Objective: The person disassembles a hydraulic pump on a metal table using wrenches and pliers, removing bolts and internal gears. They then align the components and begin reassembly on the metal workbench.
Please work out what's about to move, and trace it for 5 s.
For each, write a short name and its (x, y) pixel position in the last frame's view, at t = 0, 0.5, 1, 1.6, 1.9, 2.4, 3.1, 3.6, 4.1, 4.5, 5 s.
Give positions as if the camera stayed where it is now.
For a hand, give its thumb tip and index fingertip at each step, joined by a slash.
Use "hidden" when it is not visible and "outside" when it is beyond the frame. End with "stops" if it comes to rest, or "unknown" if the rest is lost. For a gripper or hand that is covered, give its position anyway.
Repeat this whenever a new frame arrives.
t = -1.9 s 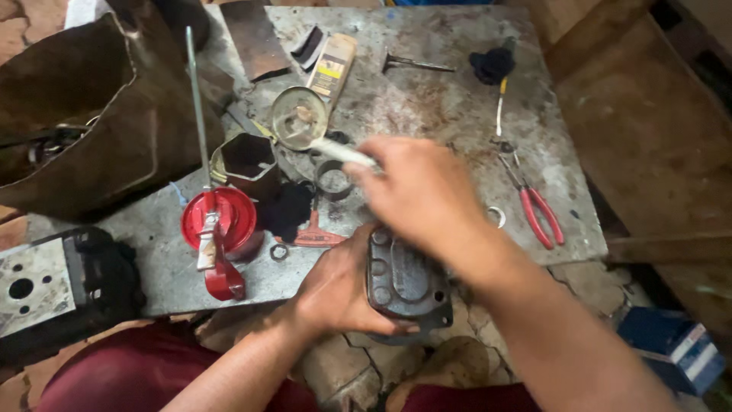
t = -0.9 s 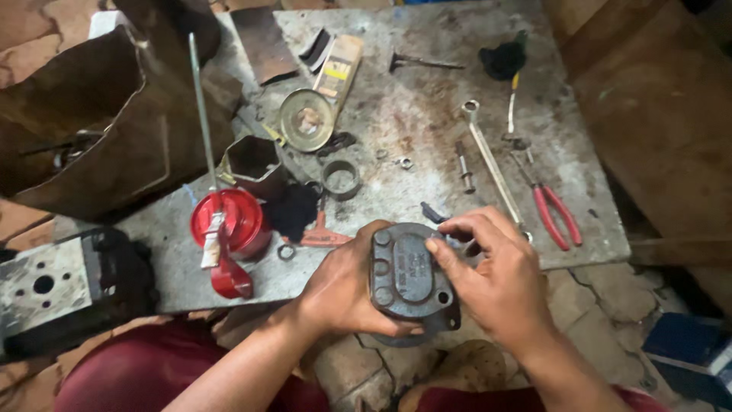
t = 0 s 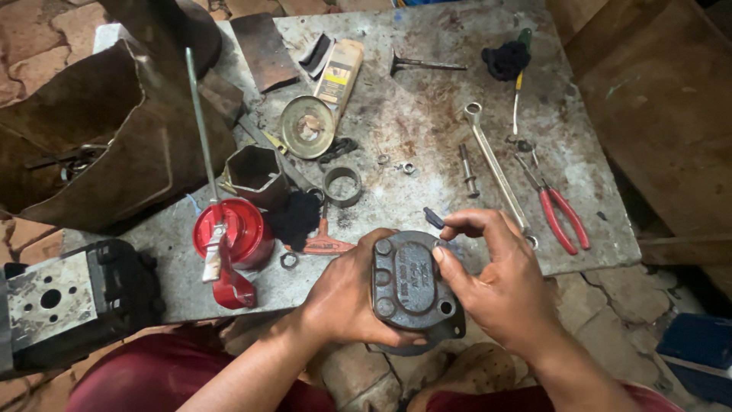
right hand: (440, 252)/(451, 220) (450, 265)/(456, 241) (444, 261)/(453, 228) (444, 263)/(450, 228) (443, 259)/(454, 226) (445, 259)/(464, 233) (442, 263)/(451, 226) (449, 262)/(456, 223) (445, 263)/(453, 224) (444, 261)/(454, 223) (448, 260)/(450, 243)

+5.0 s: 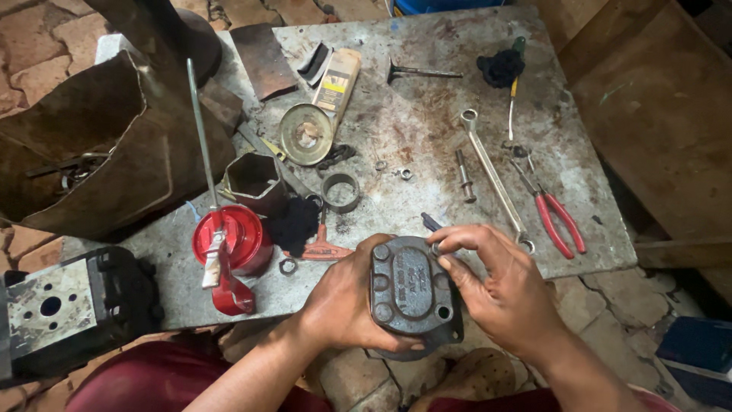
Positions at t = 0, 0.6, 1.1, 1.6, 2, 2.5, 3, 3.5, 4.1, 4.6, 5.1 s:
silver ring wrench: (496, 181) (496, 181) (496, 181) (496, 181) (496, 181) (496, 181) (496, 181) (541, 138) (446, 306) (419, 327) (448, 310)
long hex bolt: (438, 248) (437, 248) (440, 247) (485, 186) (468, 177) stops
long hex bolt: (381, 252) (379, 252) (380, 251) (378, 251) (384, 251) (383, 249) (381, 249) (385, 249) (396, 244) (383, 244) (381, 244)
left hand: (412, 349)/(408, 249) (416, 348)/(414, 253) (416, 346)/(409, 249) (413, 344)/(395, 240) (416, 348)/(393, 239) (417, 344)/(390, 234) (416, 344)/(395, 236) (415, 346)/(407, 244) (419, 340)/(397, 232) (408, 335)/(390, 239) (408, 339)/(385, 237)
right hand: (443, 262)/(445, 245) (437, 264)/(443, 223) (442, 259)/(443, 242) (494, 164)/(502, 154) (432, 214)/(440, 191) (387, 261)/(393, 242) (465, 190)/(481, 161) (545, 168)/(529, 172) (471, 342)/(451, 317) (407, 387)/(410, 332) (490, 343)/(444, 322)

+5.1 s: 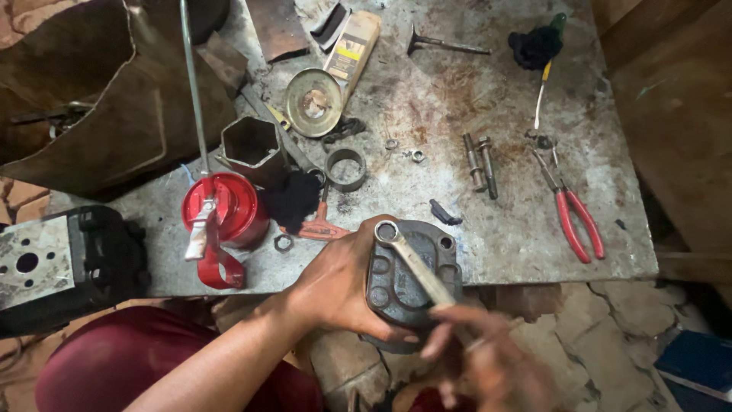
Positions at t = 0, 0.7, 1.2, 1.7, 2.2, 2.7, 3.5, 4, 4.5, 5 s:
silver ring wrench: (453, 315) (522, 167) (523, 309) (502, 250) (257, 244) (239, 368) (547, 197) (540, 197) stops
hydraulic gear pump body: (413, 295) (412, 295) (411, 296) (413, 299) (427, 289) (417, 290) (410, 292) (400, 304) stops
left hand: (404, 335)/(392, 224) (406, 340)/(404, 232) (407, 339)/(395, 221) (406, 340)/(396, 221) (406, 324)/(395, 214) (398, 292)/(393, 213) (404, 336)/(394, 221) (394, 323)/(394, 223) (403, 323)/(394, 217) (402, 327)/(392, 218)
right hand: (492, 351)/(444, 322) (541, 157)/(516, 166) (541, 307)/(514, 296) (516, 232)/(484, 231) (276, 259)/(274, 236) (258, 366)/(216, 339) (524, 192)/(534, 175) (379, 320)/(385, 290) (377, 319)/(392, 288) (385, 321)/(381, 286)

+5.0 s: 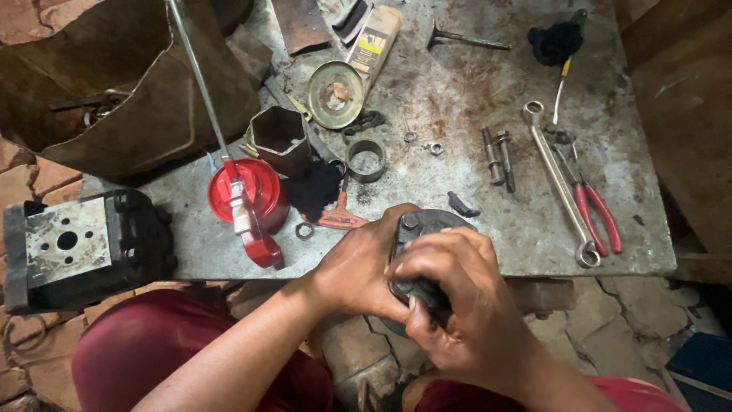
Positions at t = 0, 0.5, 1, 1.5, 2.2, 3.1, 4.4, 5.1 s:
hydraulic gear pump body: (419, 288) (418, 291) (416, 289) (419, 288) (416, 286) (414, 287) (432, 283) (431, 290)
long hex bolt: (401, 285) (400, 281) (403, 284) (406, 284) (403, 282) (403, 282) (546, 190) (513, 150)
left hand: (421, 311)/(411, 207) (420, 304)/(414, 209) (420, 308)/(412, 206) (420, 313)/(412, 208) (418, 307)/(413, 205) (420, 311)/(416, 211) (426, 325)/(418, 213) (426, 324)/(424, 215)
right hand: (408, 300)/(407, 265) (394, 304)/(410, 245) (402, 304)/(407, 238) (402, 307)/(398, 246) (400, 302)/(404, 263) (402, 306)/(403, 272) (544, 159)/(551, 135) (414, 236)/(428, 209)

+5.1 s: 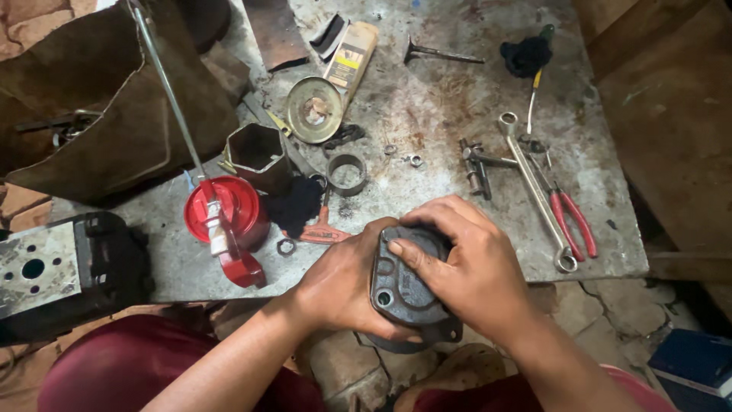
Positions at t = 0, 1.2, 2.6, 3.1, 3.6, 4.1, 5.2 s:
right hand: (395, 248)/(408, 221) (387, 248)/(398, 223) (388, 258)/(389, 221) (388, 249)/(402, 224) (392, 257)/(396, 222) (388, 249)/(401, 223) (389, 247)/(387, 220)

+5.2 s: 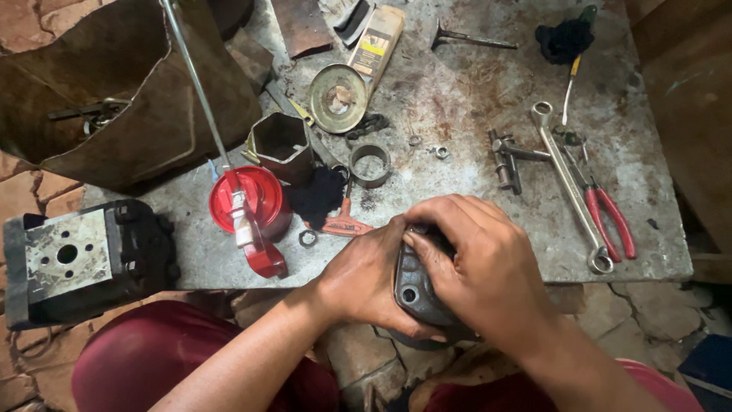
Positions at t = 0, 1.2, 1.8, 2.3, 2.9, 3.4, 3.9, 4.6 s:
hydraulic gear pump body: (432, 302) (441, 292) (435, 292) (427, 296) (439, 284) (439, 283) (438, 282) (433, 281)
dark metal pump end cover: (429, 275) (442, 268) (442, 270) (439, 268) (559, 209) (562, 231) (556, 238) (534, 235)
long hex bolt: (413, 230) (548, 164) (555, 144) stops
left hand: (434, 334)/(423, 228) (433, 337)/(426, 221) (428, 334)/(425, 219) (425, 333)/(424, 217) (433, 338)/(430, 222) (433, 334)/(427, 214) (429, 332)/(424, 214) (426, 327)/(418, 209)
right hand: (416, 240)/(415, 211) (569, 145)/(578, 136) (434, 350)/(433, 223) (412, 329)/(432, 228) (641, 176)/(531, 163) (630, 206)/(551, 191) (610, 224)/(548, 216) (559, 265)/(561, 249)

